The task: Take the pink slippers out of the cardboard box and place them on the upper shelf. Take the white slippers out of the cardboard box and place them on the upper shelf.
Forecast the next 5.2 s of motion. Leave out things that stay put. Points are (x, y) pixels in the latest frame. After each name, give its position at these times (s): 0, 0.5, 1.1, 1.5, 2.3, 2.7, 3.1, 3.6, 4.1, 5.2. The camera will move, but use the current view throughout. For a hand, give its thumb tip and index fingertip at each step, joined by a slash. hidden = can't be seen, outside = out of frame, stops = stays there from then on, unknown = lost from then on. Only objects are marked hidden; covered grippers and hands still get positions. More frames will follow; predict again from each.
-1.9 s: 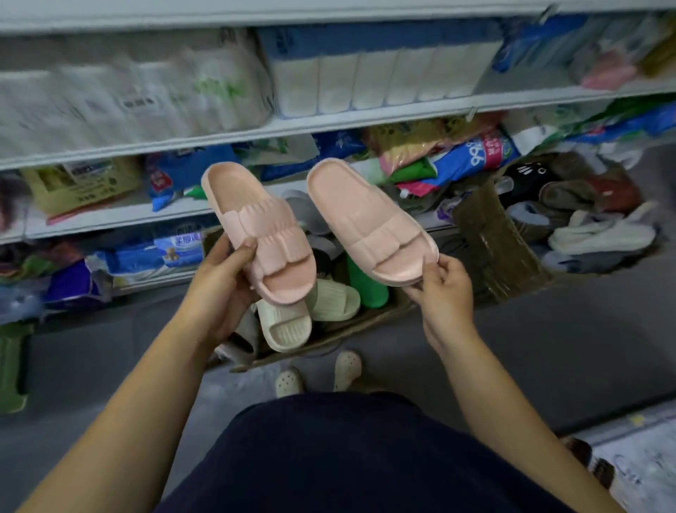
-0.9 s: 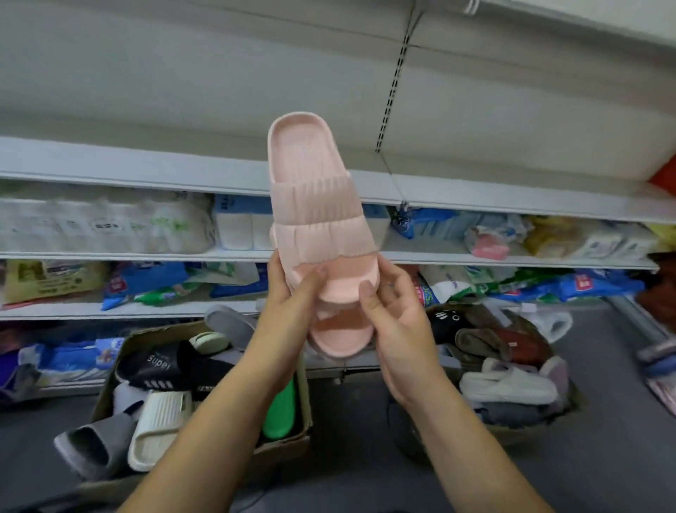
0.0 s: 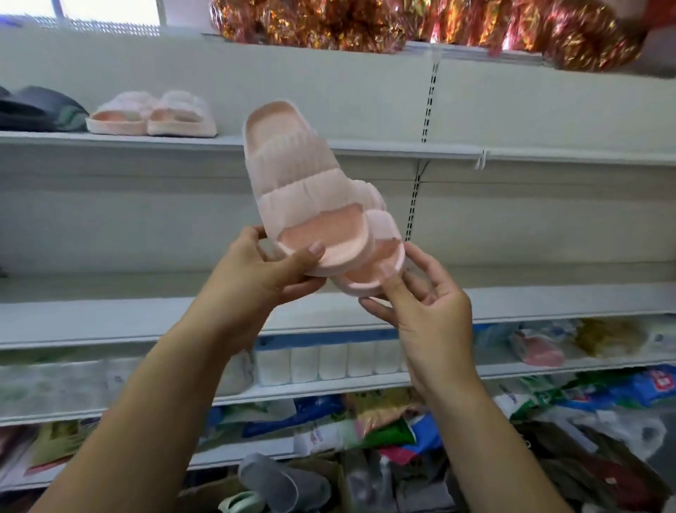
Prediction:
pink slipper: (375, 241) (358, 142) (313, 129) (291, 128) (296, 133) (296, 133) hidden hidden hidden hidden
pink slipper: (304, 190) (271, 134) (265, 125) (248, 125) (246, 132) (246, 132) hidden hidden hidden hidden
left hand: (321, 247)/(297, 230) (270, 130)/(273, 149) (280, 133)/(260, 141) (252, 133)/(240, 139) (250, 205)/(241, 179) (230, 369)/(220, 343) outside/(207, 506) outside outside outside
right hand: (385, 266)/(398, 242) (381, 147)/(389, 141) (319, 136)/(329, 122) (296, 136)/(301, 119) (291, 201)/(292, 176) (295, 370)/(299, 335) (319, 511)/(324, 485) outside outside outside

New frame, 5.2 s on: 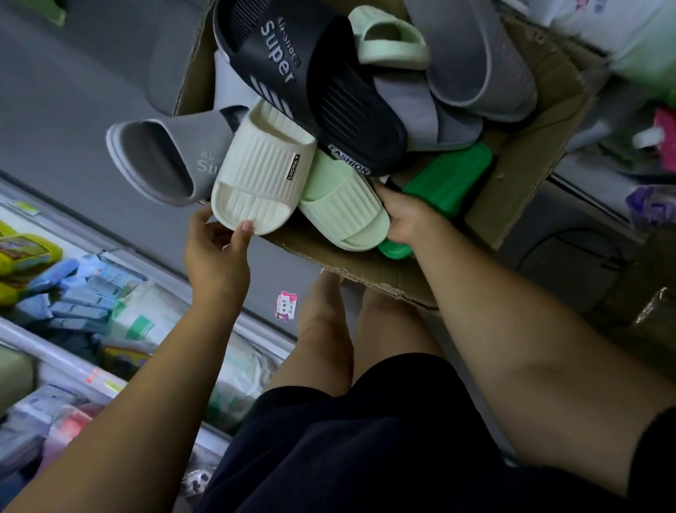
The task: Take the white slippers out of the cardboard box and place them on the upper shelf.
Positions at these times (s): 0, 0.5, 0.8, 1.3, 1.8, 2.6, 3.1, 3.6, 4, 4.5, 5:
white ribbed slipper: (264, 167) (261, 158) (253, 159) (246, 160) (197, 192) (177, 219) (411, 224) (456, 289) (486, 270) (487, 329) outside
white ribbed slipper: hidden (395, 185) (423, 206) (486, 183) (345, 208) (323, 220) (311, 229) (327, 214) (326, 226) (328, 206) hidden
left hand: (246, 218)/(222, 206) (221, 201)/(209, 193) (215, 202)/(215, 205) (220, 210)/(225, 204) (184, 244)/(171, 235) (179, 291)/(170, 273) (340, 305)/(329, 299) (345, 282)/(353, 296) (335, 280)/(321, 292) (370, 269)/(354, 278) (195, 235)/(240, 257)
right hand: (361, 177)/(349, 194) (365, 203)/(360, 226) (376, 226)/(374, 246) (464, 228)/(470, 221) (356, 275)/(380, 234) (358, 228)/(368, 252) (405, 287)/(425, 263) (436, 333)/(462, 310) (453, 328)/(490, 303) (461, 370)/(485, 350) (622, 436)/outside

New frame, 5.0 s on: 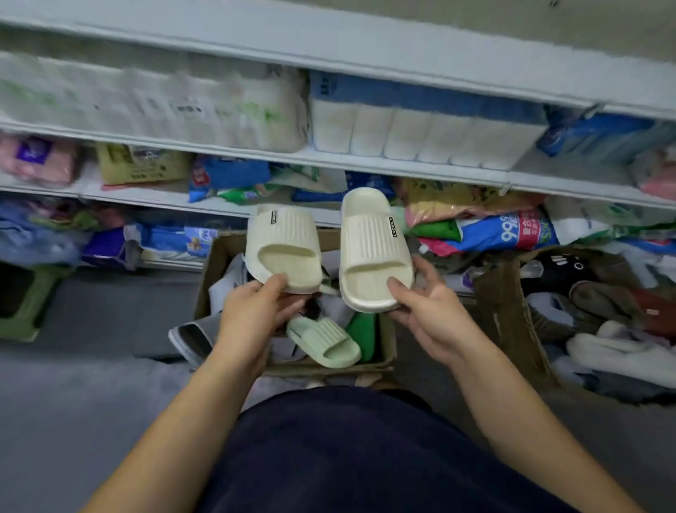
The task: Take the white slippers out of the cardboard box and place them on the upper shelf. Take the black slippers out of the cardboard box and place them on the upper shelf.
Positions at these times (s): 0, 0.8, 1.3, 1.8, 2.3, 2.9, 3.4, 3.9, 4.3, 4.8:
white ribbed slipper: (374, 250) outside hidden outside outside outside outside stops
white ribbed slipper: (283, 249) outside hidden outside outside outside outside stops

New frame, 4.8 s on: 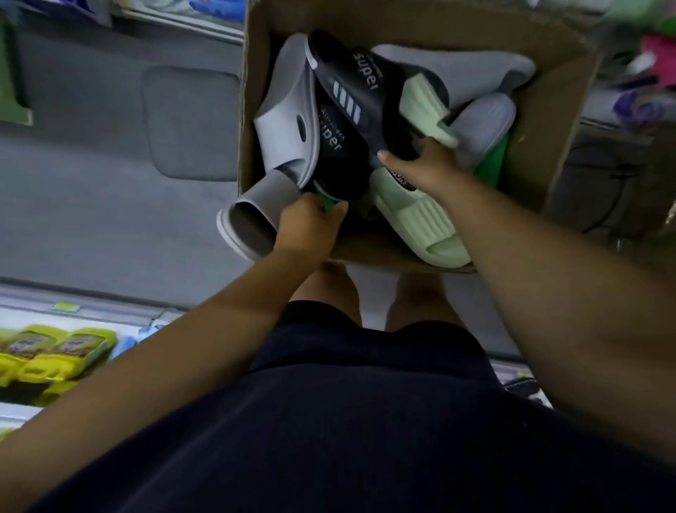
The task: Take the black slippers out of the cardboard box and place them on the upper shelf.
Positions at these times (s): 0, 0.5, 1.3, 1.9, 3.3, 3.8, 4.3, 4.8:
black slipper with Super lettering: (362, 104) (392, 100) (560, 240) outside hidden hidden hidden hidden
black slipper with Super lettering: (336, 148) (339, 146) (371, 143) outside hidden hidden hidden hidden
left hand: (341, 203)/(323, 224) (342, 177)/(347, 200) (349, 215)/(351, 227) outside unknown
right hand: (373, 148)/(398, 143) (407, 146)/(411, 153) (609, 300)/(584, 254) outside unknown

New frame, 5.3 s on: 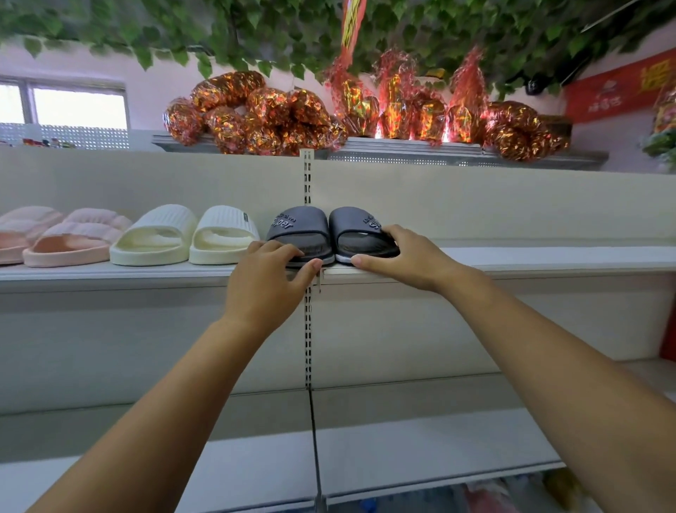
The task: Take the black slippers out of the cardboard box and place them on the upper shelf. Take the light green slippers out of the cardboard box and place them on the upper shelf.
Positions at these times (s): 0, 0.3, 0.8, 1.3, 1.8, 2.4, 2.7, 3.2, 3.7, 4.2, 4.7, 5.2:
left hand: (316, 259)/(302, 259) (316, 263)/(296, 260) (290, 350)/(284, 320) outside unknown
right hand: (354, 258)/(372, 237) (353, 257)/(371, 235) (359, 338)/(373, 291) outside unknown

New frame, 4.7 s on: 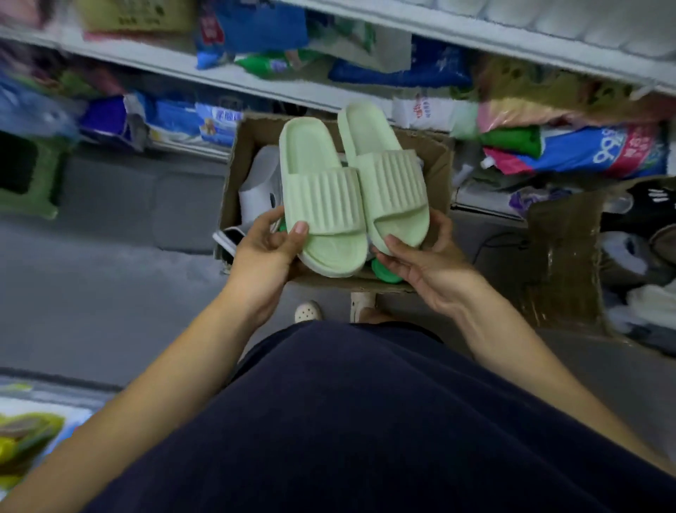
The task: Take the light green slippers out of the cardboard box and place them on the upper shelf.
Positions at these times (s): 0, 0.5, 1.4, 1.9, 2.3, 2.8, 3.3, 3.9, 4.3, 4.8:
light green ribbed slipper: (322, 197) (423, 207) outside hidden hidden hidden hidden hidden hidden hidden
light green ribbed slipper: (384, 178) (513, 230) outside hidden hidden hidden hidden hidden hidden hidden
left hand: (303, 226)/(292, 213) (391, 236)/(381, 202) outside unknown
right hand: (387, 239)/(417, 208) (476, 306)/(546, 263) outside unknown

